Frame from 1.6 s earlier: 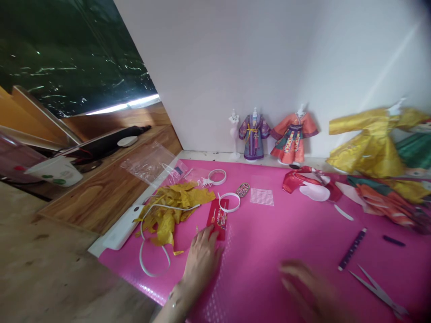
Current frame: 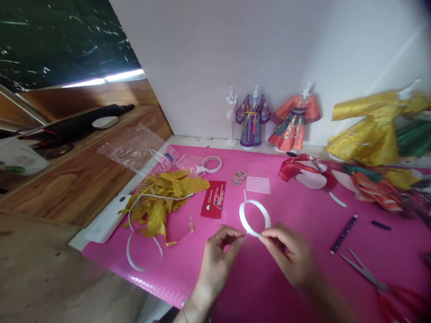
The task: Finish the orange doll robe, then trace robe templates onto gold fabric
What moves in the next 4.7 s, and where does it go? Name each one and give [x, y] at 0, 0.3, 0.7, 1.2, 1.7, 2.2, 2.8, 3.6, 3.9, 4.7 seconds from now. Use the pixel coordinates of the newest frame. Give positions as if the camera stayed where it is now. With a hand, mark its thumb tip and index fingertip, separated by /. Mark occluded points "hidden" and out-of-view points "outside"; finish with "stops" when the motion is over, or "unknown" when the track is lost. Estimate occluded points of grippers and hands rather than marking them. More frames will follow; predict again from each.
white tape ring: [255, 218] [262, 225] [265, 228] [266, 230] [276, 227] stops
left hand: [243, 238]/[243, 239] [251, 242]/[252, 243] [254, 244]/[255, 250] [258, 244]/[256, 252] [254, 250]/[254, 256] [264, 262]/[263, 273] [267, 266]/[266, 278] [271, 277]/[270, 289] [273, 281]/[270, 294] [273, 284]/[269, 294]
right hand: [264, 236]/[262, 241] [271, 247]/[268, 252] [274, 252]/[271, 256] [276, 253]/[274, 262] [280, 241]/[277, 243] [276, 265]/[273, 272] [278, 272]/[273, 277] [281, 281]/[277, 287] [281, 282]/[280, 292] [279, 280]/[285, 295]

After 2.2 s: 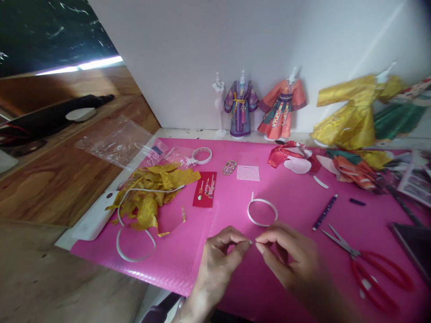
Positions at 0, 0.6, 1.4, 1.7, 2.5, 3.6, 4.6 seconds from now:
small gold fabric strip: [184, 215] [184, 215] [184, 215] [184, 215] [184, 215] [183, 217] [208, 223]
left hand: [251, 242]/[250, 251] [253, 245]/[252, 256] [257, 254]/[256, 265] [258, 257]/[256, 269] [259, 260]/[255, 269] [181, 204]/[180, 208] [208, 215]/[204, 220]
right hand: [262, 244]/[259, 250] [263, 249]/[259, 255] [266, 257]/[262, 263] [266, 258]/[265, 267] [265, 256]/[269, 269] [269, 255]/[276, 269] [256, 241]/[257, 253]

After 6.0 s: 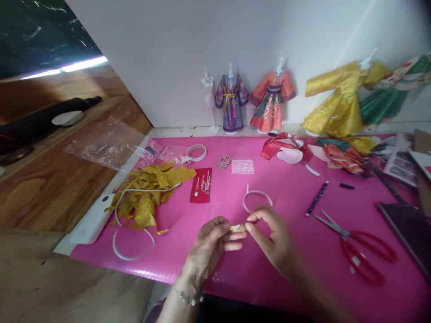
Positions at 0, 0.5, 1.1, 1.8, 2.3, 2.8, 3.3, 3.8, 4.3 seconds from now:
small gold fabric strip: [237, 228] [236, 228] [236, 226] [235, 226] [233, 226] [242, 239] [241, 239] [238, 239] [242, 245]
left hand: [235, 224]/[227, 225] [233, 224]/[224, 224] [231, 221]/[228, 222] [245, 231]/[230, 217] [244, 229]/[229, 215] [244, 237]/[233, 219] [243, 236]/[235, 222] [245, 245]/[239, 224] [252, 252]/[244, 228]
right hand: [251, 221]/[250, 225] [249, 220]/[249, 232] [248, 223]/[251, 235] [248, 226]/[253, 237] [249, 226]/[252, 239] [253, 238]/[249, 242] [254, 241]/[249, 247] [251, 242]/[248, 248] [249, 243]/[246, 243]

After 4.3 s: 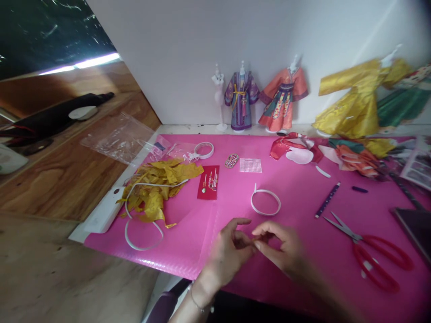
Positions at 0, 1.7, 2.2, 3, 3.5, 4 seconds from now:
small clear plastic bag: [182, 152] [182, 152] [178, 146] [175, 157] [243, 285] [257, 285]
left hand: [261, 249]/[253, 225] [222, 203]/[225, 203] [194, 150]/[189, 147] [177, 143]/[178, 146] [261, 270]/[259, 274] [257, 254]/[258, 261]
right hand: [257, 240]/[254, 240] [245, 213]/[242, 218] [254, 223]/[254, 230] [308, 216]/[304, 218] [308, 285]/[289, 285] [298, 268]/[285, 284]

